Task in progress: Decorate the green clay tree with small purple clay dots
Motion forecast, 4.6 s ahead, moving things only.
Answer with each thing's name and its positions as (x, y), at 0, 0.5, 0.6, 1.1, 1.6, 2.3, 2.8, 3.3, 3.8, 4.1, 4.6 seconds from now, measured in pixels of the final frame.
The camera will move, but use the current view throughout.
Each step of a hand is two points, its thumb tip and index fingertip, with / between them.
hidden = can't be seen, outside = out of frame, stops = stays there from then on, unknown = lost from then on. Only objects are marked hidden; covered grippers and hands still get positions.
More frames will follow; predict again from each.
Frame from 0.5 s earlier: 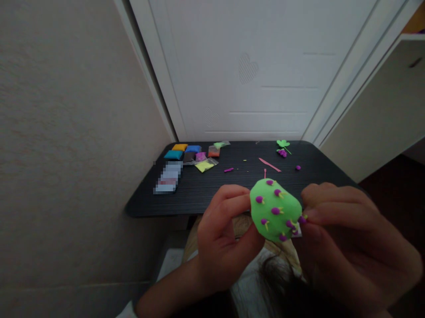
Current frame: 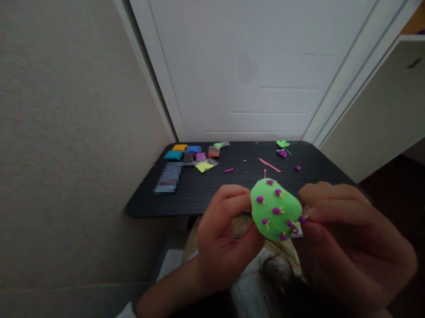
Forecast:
green clay tree with purple dots: (274, 210) (275, 206) (275, 206) (248, 179) (233, 149) (233, 156) (230, 154) (229, 151) (232, 154) (233, 156) (235, 158)
left hand: (263, 225)/(263, 204) (263, 224)/(261, 204) (263, 223)/(261, 203) (245, 193)/(240, 178) (232, 154)/(233, 154) (231, 156)/(230, 156) (228, 154)/(227, 153) (229, 155)/(228, 155) (232, 158)/(230, 158) (232, 159)/(230, 159) (202, 159)/(201, 156)
right hand: (305, 224)/(308, 220) (298, 252)/(307, 236) (295, 252)/(305, 236) (302, 208)/(301, 197) (287, 178)/(283, 176) (287, 179)/(282, 179) stops

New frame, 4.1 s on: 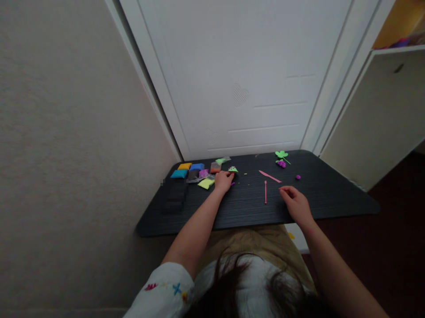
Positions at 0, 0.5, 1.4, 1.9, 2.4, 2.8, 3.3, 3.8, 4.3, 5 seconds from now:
short purple clay roll: (232, 184) (232, 184) (232, 185) (237, 184) (240, 190) (239, 190) (239, 190) (232, 186) stops
left hand: (233, 174)/(231, 173) (204, 177)/(204, 173) (232, 186)/(229, 182) (240, 187)/(239, 187) (240, 191)/(240, 191) (239, 191)/(239, 192) (239, 191)/(239, 191) (233, 187)/(232, 185) stops
right hand: (282, 190)/(280, 191) (283, 191)/(280, 191) (283, 191)/(280, 191) (245, 188)/(240, 184) (243, 192)/(240, 191) (243, 193)/(240, 192) (243, 192)/(240, 192) (247, 187)/(245, 187) (246, 187)/(246, 187) (247, 186)/(245, 183)

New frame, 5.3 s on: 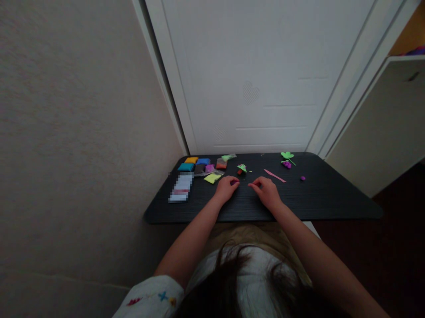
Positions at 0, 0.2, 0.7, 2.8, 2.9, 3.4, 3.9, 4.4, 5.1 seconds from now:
right hand: (252, 184)/(253, 186) (252, 184)/(252, 184) (257, 180)/(253, 175) (256, 180)/(256, 181) (254, 181)/(256, 182) (254, 183)/(257, 183) (255, 181)/(258, 186) (255, 182)/(254, 181) (255, 183)/(255, 183)

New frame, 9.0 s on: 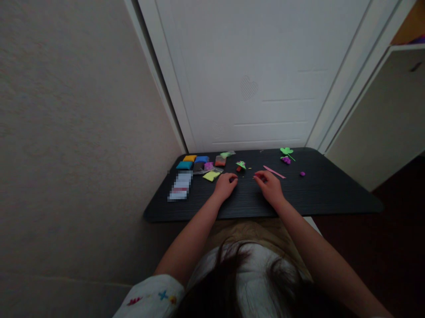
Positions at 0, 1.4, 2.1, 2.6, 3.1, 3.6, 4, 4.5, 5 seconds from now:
tiny purple clay bead: (254, 177) (253, 178) (255, 184) (253, 191) (250, 200) (248, 200) (249, 206) (246, 205) (248, 201)
left hand: (238, 180)/(236, 177) (238, 179)/(237, 178) (251, 185)/(259, 185) (251, 193)/(257, 189) (254, 207)/(252, 199) (248, 201)/(252, 200) (248, 207)/(254, 201) (245, 204)/(252, 209) (248, 203)/(253, 198)
right hand: (256, 177)/(255, 175) (255, 178)/(255, 178) (259, 191)/(254, 182) (269, 198)/(267, 186) (271, 189)/(268, 182) (274, 186)/(272, 183) stops

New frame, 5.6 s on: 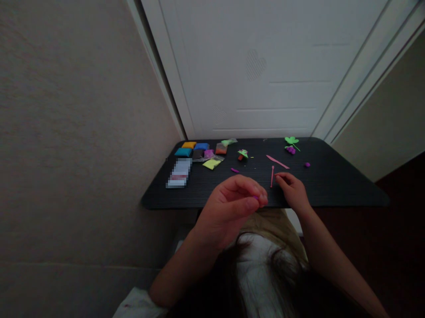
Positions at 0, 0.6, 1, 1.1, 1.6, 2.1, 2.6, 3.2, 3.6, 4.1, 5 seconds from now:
tiny purple clay bead: (256, 199) (255, 200) (256, 195) (254, 195) (257, 195) (256, 205) (259, 208) hidden hidden hidden hidden
left hand: (258, 205)/(257, 199) (260, 207)/(255, 201) (253, 192)/(265, 198) (251, 191)/(261, 202) (256, 195)/(266, 198) (265, 217)/(258, 205) (264, 217)/(263, 209) (255, 179)/(256, 179) (252, 180)/(251, 179) (250, 177)/(249, 175) (249, 180)/(249, 179)

